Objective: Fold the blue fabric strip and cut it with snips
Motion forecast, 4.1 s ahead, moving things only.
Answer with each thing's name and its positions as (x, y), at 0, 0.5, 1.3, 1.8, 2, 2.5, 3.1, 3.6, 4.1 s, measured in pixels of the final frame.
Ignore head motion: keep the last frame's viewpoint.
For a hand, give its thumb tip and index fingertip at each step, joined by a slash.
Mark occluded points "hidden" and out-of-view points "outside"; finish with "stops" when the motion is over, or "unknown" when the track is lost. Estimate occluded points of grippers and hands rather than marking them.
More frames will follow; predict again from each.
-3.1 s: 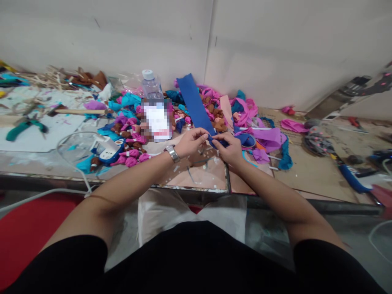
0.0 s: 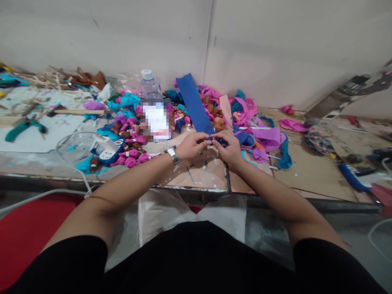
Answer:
left hand: (213, 143)/(208, 147) (211, 141)/(211, 144) (212, 140)/(209, 140) (212, 139)/(210, 138) (212, 140)/(210, 138) (212, 142)/(211, 139) (213, 144)/(208, 137) (212, 141)/(207, 140) (211, 139)/(209, 135)

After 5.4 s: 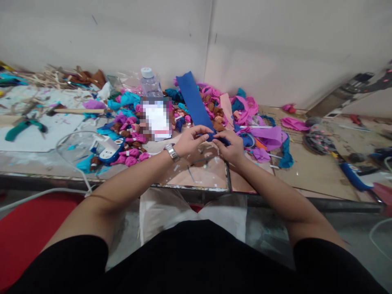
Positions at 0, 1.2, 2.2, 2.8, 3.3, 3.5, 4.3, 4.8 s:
left hand: (211, 136)/(211, 133) (213, 139)/(213, 134) (208, 130)/(208, 129) (211, 134)/(212, 133) (203, 125)/(204, 123) (201, 123)/(201, 122) (199, 119)/(200, 119) (196, 116)/(198, 117)
right hand: (213, 141)/(214, 138) (211, 142)/(213, 139) (218, 137)/(216, 130) (215, 138)/(211, 135) (214, 139)/(213, 130) (223, 133)/(219, 127) (238, 135)/(236, 115) (218, 145)/(213, 138)

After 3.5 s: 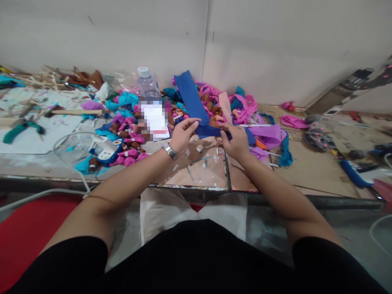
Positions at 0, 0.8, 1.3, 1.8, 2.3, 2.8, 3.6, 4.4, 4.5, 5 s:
left hand: (199, 122)/(200, 121) (197, 118)/(198, 119) (194, 115)/(196, 117) (202, 128)/(205, 128) (201, 123)/(202, 121) (199, 120)/(198, 120) (206, 131)/(205, 130) (211, 137)/(209, 136) stops
right hand: (221, 132)/(218, 126) (236, 134)/(234, 114) (217, 144)/(212, 138) (214, 147)/(213, 151) (252, 112)/(252, 105) (238, 125)/(232, 123) (225, 142)/(217, 137) (213, 141)/(211, 140) stops

